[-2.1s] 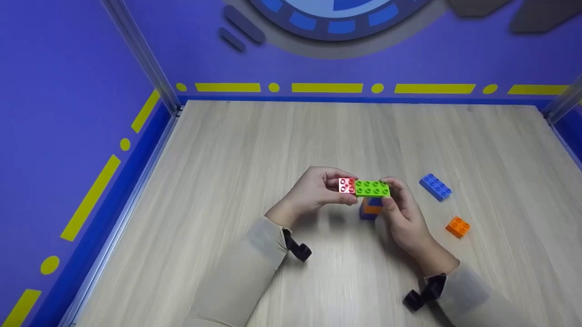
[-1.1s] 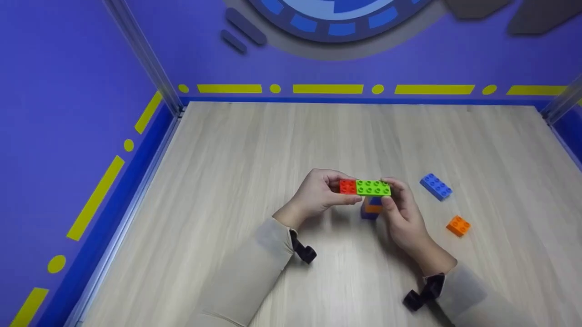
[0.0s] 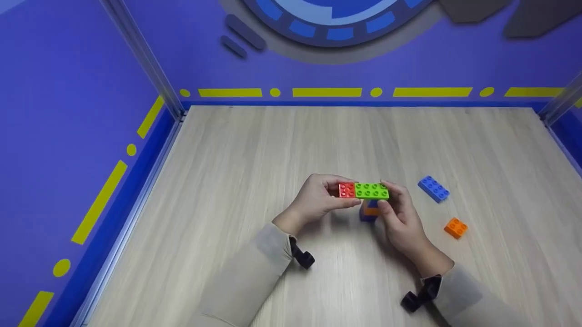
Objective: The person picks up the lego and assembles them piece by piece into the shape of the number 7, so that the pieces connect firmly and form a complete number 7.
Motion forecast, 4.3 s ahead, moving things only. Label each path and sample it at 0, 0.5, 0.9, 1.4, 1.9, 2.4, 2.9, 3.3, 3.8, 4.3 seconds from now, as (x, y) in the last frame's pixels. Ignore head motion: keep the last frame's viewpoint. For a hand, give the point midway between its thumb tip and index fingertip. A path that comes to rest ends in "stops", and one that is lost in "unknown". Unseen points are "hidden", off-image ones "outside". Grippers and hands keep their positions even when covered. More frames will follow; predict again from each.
long light blue lego brick: (434, 189) (434, 189) (434, 189) (434, 189) (434, 189) (434, 189) (431, 188) (428, 182) (404, 155) (391, 162)
right hand: (383, 196) (383, 196) (383, 194) (413, 171) (460, 157) (448, 178) (441, 195) (436, 187) (414, 165) (400, 171)

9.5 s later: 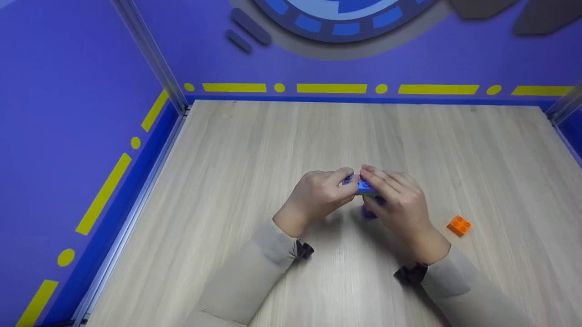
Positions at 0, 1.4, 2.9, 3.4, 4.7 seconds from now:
small orange lego brick: (459, 225) (459, 225) (453, 223) (430, 200) (399, 179)
right hand: (365, 185) (466, 196) (457, 228) (435, 206) (405, 183)

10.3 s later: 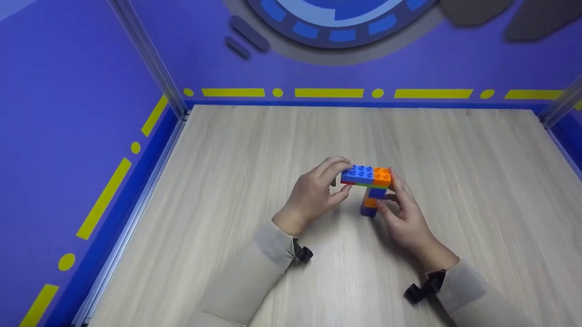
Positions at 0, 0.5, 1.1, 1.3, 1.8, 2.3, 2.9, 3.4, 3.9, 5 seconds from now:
small red lego plate: (347, 183) (348, 179) (347, 176) (346, 175) (346, 171) (344, 171) (340, 169) (338, 171) (335, 173) (334, 177)
blue and orange lego column with green plate: (372, 201) (373, 196) (373, 195) (372, 195) (371, 194) (370, 196) (366, 194) (364, 195) (361, 196) (360, 198)
long light blue lego brick: (358, 174) (357, 169) (356, 167) (355, 166) (354, 163) (352, 163) (347, 163) (344, 164) (341, 166) (339, 171)
small orange lego brick: (382, 176) (380, 169) (379, 168) (378, 167) (377, 165) (374, 165) (369, 164) (365, 165) (362, 166) (359, 171)
left hand: (354, 180) (353, 178) (348, 174) (347, 172) (346, 168) (345, 168) (340, 167) (337, 169) (333, 172) (331, 177)
right hand: (386, 188) (384, 193) (383, 193) (383, 193) (379, 195) (377, 197) (373, 197) (368, 204) (367, 207) (364, 210)

